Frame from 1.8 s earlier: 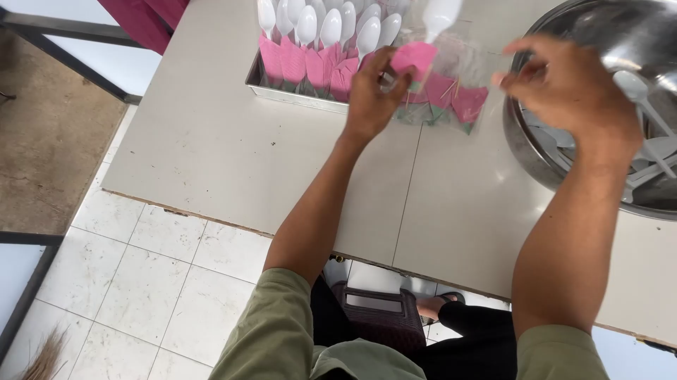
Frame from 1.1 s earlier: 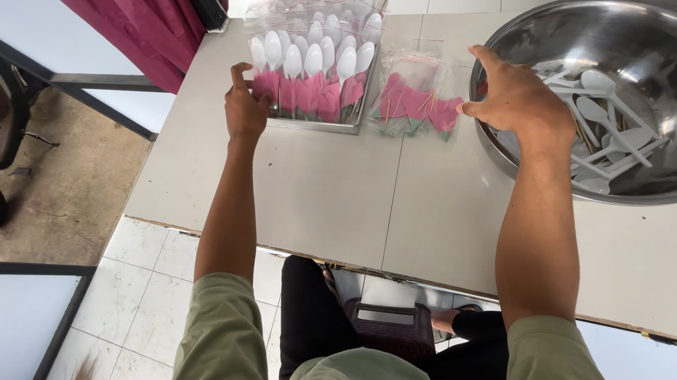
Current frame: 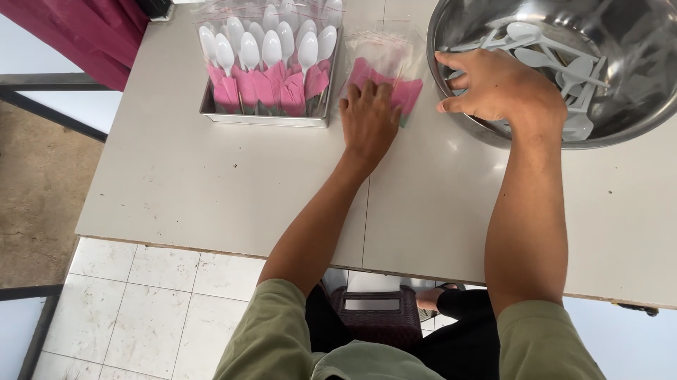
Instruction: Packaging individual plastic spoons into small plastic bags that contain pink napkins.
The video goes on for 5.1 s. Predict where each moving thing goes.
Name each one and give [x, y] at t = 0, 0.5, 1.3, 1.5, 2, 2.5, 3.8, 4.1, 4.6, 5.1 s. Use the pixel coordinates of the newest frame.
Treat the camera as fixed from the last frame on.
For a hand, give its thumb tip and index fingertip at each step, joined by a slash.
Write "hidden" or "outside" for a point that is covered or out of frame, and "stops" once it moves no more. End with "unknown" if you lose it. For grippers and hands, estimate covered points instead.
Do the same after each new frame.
clear bag with pink napkin: [403, 93] [388, 62] [383, 132] [373, 128] [378, 122] [366, 84] [363, 70] [353, 101] [346, 80] [357, 65]
left hand: [390, 107]/[385, 98] [369, 84]/[366, 75] [373, 91]/[386, 89] [368, 87]/[372, 94] [388, 83]/[372, 93] [372, 58]/[375, 66] [373, 65]/[360, 59] [358, 63]/[345, 47] [373, 57]/[369, 64] [381, 56]/[370, 54]
right hand: [444, 110]/[442, 55] [437, 30]/[452, 0] [386, 84]/[393, 72] [390, 75]/[391, 71] [406, 50]/[414, 31] [396, 50]/[390, 31] [405, 45]/[403, 45] [417, 36]/[404, 38] outside [388, 48]/[383, 28]

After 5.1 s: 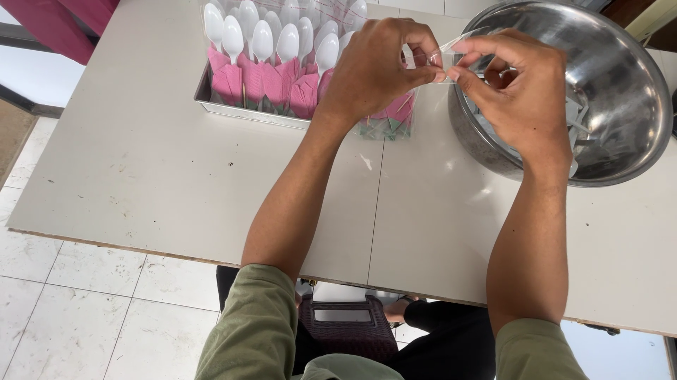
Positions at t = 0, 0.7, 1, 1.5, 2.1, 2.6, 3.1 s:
clear bag with pink napkin: [413, 79] [439, 56] [450, 37] [459, 20] [415, 9] outside [384, 5]
left hand: [443, 75]/[435, 71] [431, 74]/[428, 70] [417, 49]/[410, 42] outside outside outside outside
right hand: [452, 68]/[454, 48] [479, 61]/[475, 60] [505, 40]/[493, 33] [484, 54]/[467, 40] [525, 42]/[504, 48] [492, 127]/[492, 113] [523, 140]/[479, 121]

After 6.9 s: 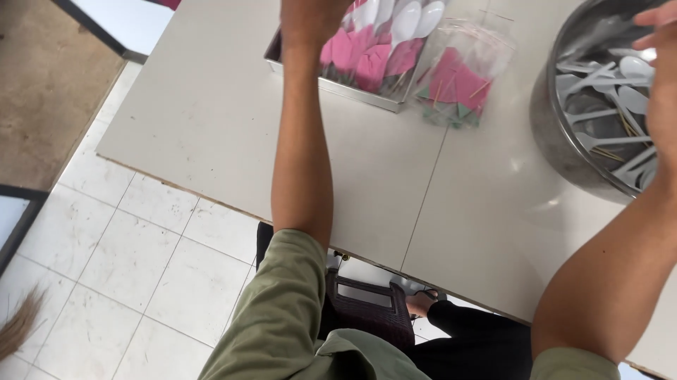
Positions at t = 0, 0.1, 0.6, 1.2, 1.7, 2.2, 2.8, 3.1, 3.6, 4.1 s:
clear bag with pink napkin: [358, 37] [359, 17] [380, 54] [368, 62] hidden hidden hidden hidden hidden hidden
clear bag with pink napkin: hidden hidden hidden [473, 78] [471, 74] [497, 33] [497, 45] [514, 59] [505, 51] [512, 51]
left hand: [410, 13]/outside [374, 23]/[369, 6] [395, 56]/[377, 40] [359, 59]/[366, 50] [420, 21]/[392, 6] [499, 12]/[471, 69] [518, 8]/[529, 12] [545, 15]/[563, 11] [553, 18]/[544, 25] [554, 61]/[534, 36]
right hand: [669, 35]/[637, 57] [668, 38]/[641, 46] [603, 42]/[593, 26] [460, 107]/[487, 90] [457, 112]/[456, 94] [493, 71]/[488, 45] [545, 48]/[548, 32] [562, 31]/[559, 43] outside/[641, 1] [605, 32]/[576, 28]

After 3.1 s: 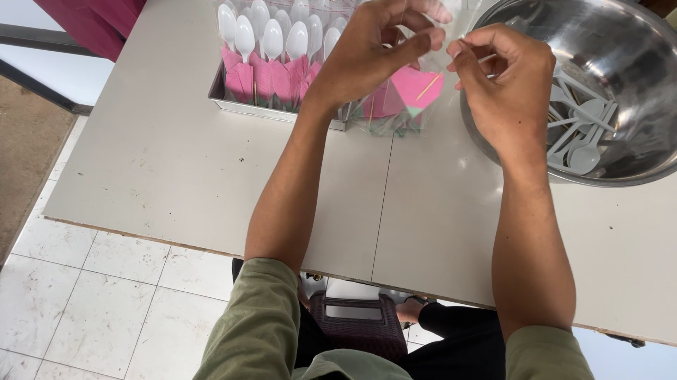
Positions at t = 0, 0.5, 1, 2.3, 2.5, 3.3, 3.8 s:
clear bag with pink napkin: [420, 74] [408, 68] [413, 68] [412, 67] [416, 52] [466, 16] [421, 11]
left hand: [431, 35]/[446, 30] [441, 36]/[436, 42] [445, 73]/[425, 54] [449, 58]/[435, 61] [418, 56]/[435, 42] outside outside
right hand: [454, 45]/[454, 55] [484, 14]/[499, 17] [483, 43]/[458, 43] [455, 45]/[449, 40] [470, 31]/[473, 32] [460, 51]/[451, 13] [460, 49]/[446, 16]

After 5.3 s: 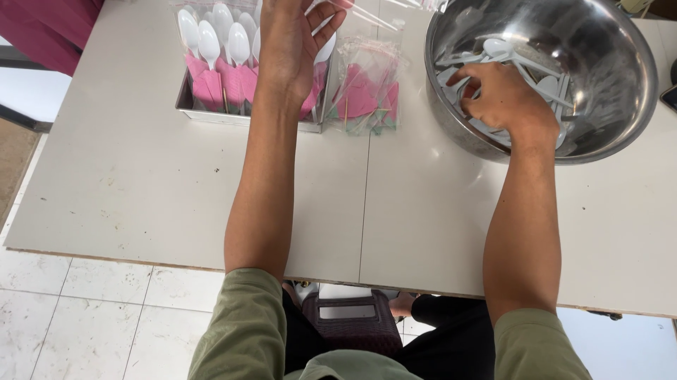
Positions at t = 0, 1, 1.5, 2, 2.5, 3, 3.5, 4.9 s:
clear bag with pink napkin: [362, 11] [361, 16] [355, 15] [354, 11] [374, 12] [374, 11] [392, 40] [187, 89]
white plastic spoon: hidden hidden [478, 90] [468, 62] [450, 10] [392, 16] [428, 32] hidden
left hand: outside outside outside outside outside outside [394, 47]/[410, 5] [249, 8]/outside
right hand: [471, 103]/[447, 93] [478, 114]/[457, 109] [481, 65]/[478, 64] [650, 14]/[628, 81] [498, 23]/[471, 4] [401, 37]/[410, 5] [459, 6]/[468, 24] [348, 124]/[347, 126]

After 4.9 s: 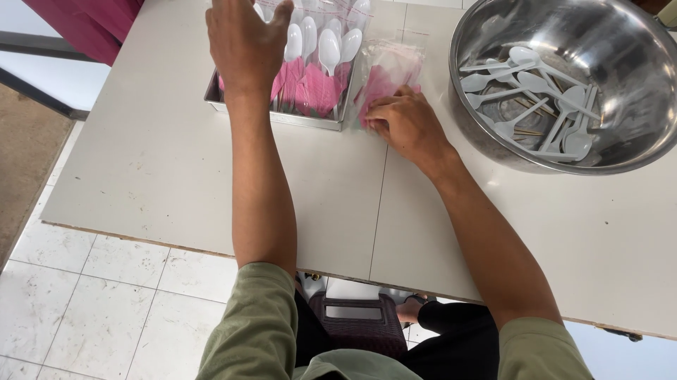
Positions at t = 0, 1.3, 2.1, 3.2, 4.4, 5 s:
clear bag with pink napkin: [383, 87] [394, 75] [402, 62] [401, 80] [439, 21] [455, 14]
left hand: [286, 4]/outside [392, 38]/[401, 27] [414, 28]/[419, 14] [444, 43]/[430, 46] [396, 12]/[387, 4] outside
right hand: [372, 122]/[371, 124] [380, 108]/[372, 79] [445, 33]/[457, 26] [446, 34]/[447, 18] [500, 9]/[488, 6] [448, 44]/[442, 12]

